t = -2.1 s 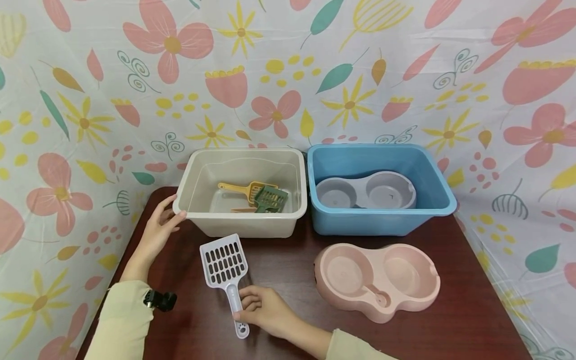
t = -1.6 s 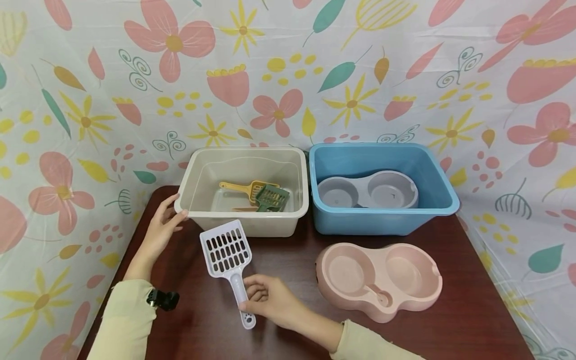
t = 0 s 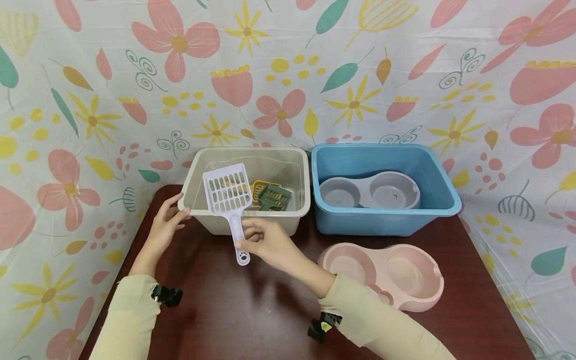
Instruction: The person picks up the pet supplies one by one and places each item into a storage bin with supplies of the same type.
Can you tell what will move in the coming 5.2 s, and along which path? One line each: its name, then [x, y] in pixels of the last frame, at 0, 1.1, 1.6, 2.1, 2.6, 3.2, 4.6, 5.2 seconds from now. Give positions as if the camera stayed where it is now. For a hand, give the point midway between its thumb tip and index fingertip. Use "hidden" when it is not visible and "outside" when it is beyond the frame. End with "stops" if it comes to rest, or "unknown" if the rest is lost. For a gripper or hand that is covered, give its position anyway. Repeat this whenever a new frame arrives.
lavender litter scoop: [231, 207] [232, 180] [230, 179] [232, 186] [224, 204] stops
right hand: [246, 236] [245, 200] [242, 195] [241, 196] [246, 194] [250, 198] [313, 220] [345, 217]

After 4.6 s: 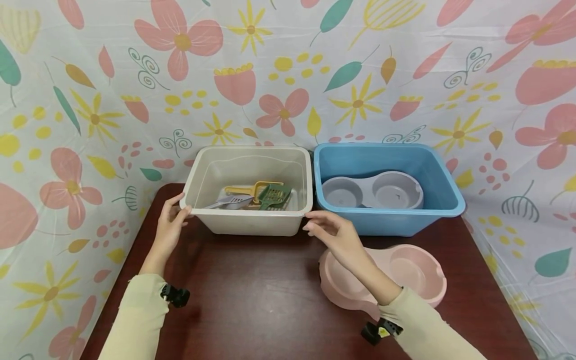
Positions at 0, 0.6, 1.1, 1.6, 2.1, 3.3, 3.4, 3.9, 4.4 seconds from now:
right hand: [316, 220] [348, 217] [373, 217] [395, 212] [417, 213] [472, 209] [474, 210] [473, 206] [468, 201]

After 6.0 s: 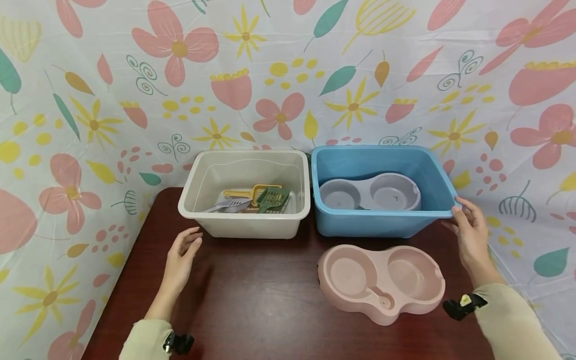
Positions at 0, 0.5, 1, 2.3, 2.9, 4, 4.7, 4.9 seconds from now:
left hand: [209, 233] [232, 238] [251, 243] [293, 258] [317, 261] [334, 265] [337, 261] [334, 259]

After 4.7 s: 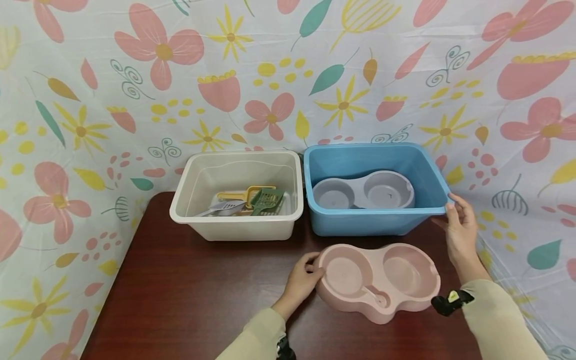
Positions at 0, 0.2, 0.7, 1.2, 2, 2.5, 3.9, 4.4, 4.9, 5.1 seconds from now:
pink double pet bowl: [378, 279] [375, 278] [367, 280] [364, 282] [354, 268] [354, 262] [364, 200] [369, 179] [378, 167] [382, 163]
left hand: [332, 261] [329, 259] [320, 260] [312, 260] [295, 255] [287, 250] [294, 189] [304, 170] [319, 160] [325, 157]

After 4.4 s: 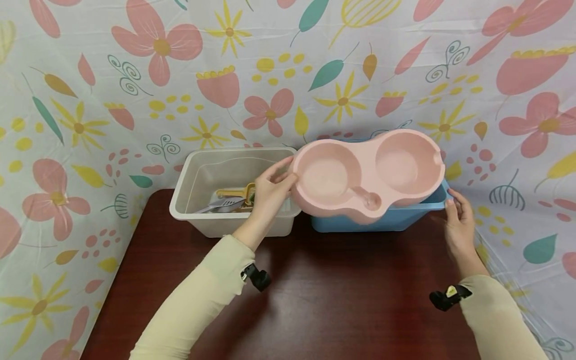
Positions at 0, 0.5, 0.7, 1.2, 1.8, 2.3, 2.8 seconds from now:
pink double pet bowl: [369, 175] [378, 164] [381, 159] [376, 163] [377, 171] [375, 174] [373, 174]
left hand: [304, 166] [319, 156] [325, 153] [329, 151] [334, 157] [334, 160] [334, 162]

